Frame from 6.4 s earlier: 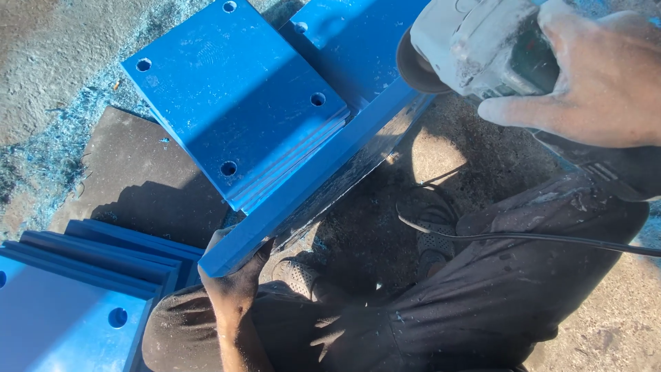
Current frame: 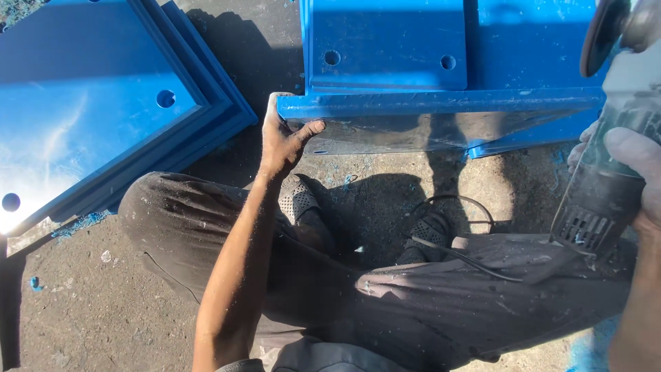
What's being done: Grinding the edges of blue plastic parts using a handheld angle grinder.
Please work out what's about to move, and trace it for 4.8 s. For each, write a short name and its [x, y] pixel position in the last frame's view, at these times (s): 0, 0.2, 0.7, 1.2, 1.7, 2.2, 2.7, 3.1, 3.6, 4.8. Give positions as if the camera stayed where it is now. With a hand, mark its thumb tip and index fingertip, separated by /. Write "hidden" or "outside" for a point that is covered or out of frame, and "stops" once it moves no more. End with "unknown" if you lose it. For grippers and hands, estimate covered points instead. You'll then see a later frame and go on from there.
grey and green corded angle grinder: [620, 119] [573, 110] [468, 118] [369, 101] [361, 101] [367, 96] [433, 108] [485, 119] [468, 117] [428, 103]
large blue plastic plate: [439, 116] [419, 110] [398, 114] [381, 110] [381, 109] [384, 108] [407, 110] [406, 113] [414, 111] [420, 118]
left hand: [329, 128]/[299, 104] [322, 120]/[291, 93] [304, 119]/[286, 96] [305, 117]/[285, 90] [307, 116]/[287, 98] [308, 118]/[290, 89] [311, 120]/[298, 97] [312, 122]/[301, 103] [316, 120]/[302, 107] [315, 121]/[306, 109]
right hand: [607, 137]/[605, 125] [546, 152]/[566, 100] [451, 158]/[491, 97] [373, 150]/[395, 83] [362, 152]/[391, 92] [359, 146]/[391, 87] [419, 159]/[454, 106] [459, 162]/[480, 105] [457, 167]/[494, 113] [418, 149]/[462, 98]

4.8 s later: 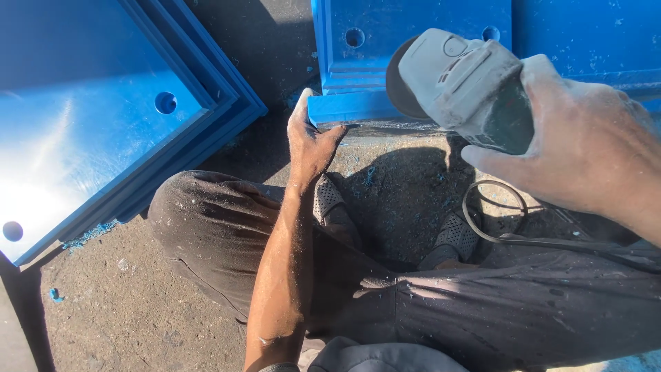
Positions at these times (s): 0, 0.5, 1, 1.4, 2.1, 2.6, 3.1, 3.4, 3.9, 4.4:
grey and green corded angle grinder: [491, 103] [446, 99] [414, 106] [561, 106] [554, 122] [616, 132] outside [593, 122] [610, 124] [631, 131]
large blue plastic plate: [470, 114] [467, 109] [459, 109] [466, 108] [509, 103] [502, 101] [495, 104] [482, 99] [467, 108] [472, 107]
left hand: [344, 120]/[333, 107] [345, 121]/[331, 108] [349, 122]/[332, 107] [350, 123]/[337, 111] [358, 129]/[341, 94] [359, 131]/[332, 99] [358, 126]/[345, 99] [358, 126]/[347, 104] [327, 126]/[326, 94] [355, 123]/[352, 101]
right hand: [478, 159]/[535, 97] [450, 153]/[499, 88] [420, 164]/[464, 100] [530, 164]/[587, 107] [530, 166]/[607, 115] [567, 171]/[653, 143] [606, 152]/outside [560, 166]/[642, 124] [580, 167]/outside [609, 164]/outside

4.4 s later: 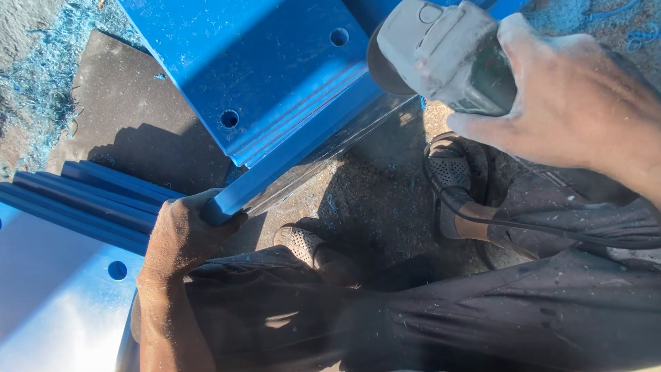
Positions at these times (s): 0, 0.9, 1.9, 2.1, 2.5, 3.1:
grey and green corded angle grinder: [475, 70] [485, 31] [566, 6] [570, 7] [568, 8] outside
left hand: [243, 217]/[232, 198] [242, 220]/[226, 198] [239, 220]/[224, 200] [239, 219]/[223, 199] stops
right hand: [479, 113]/[525, 27] [472, 85]/outside [531, 44]/outside [531, 47]/outside [532, 45]/outside [554, 29]/outside

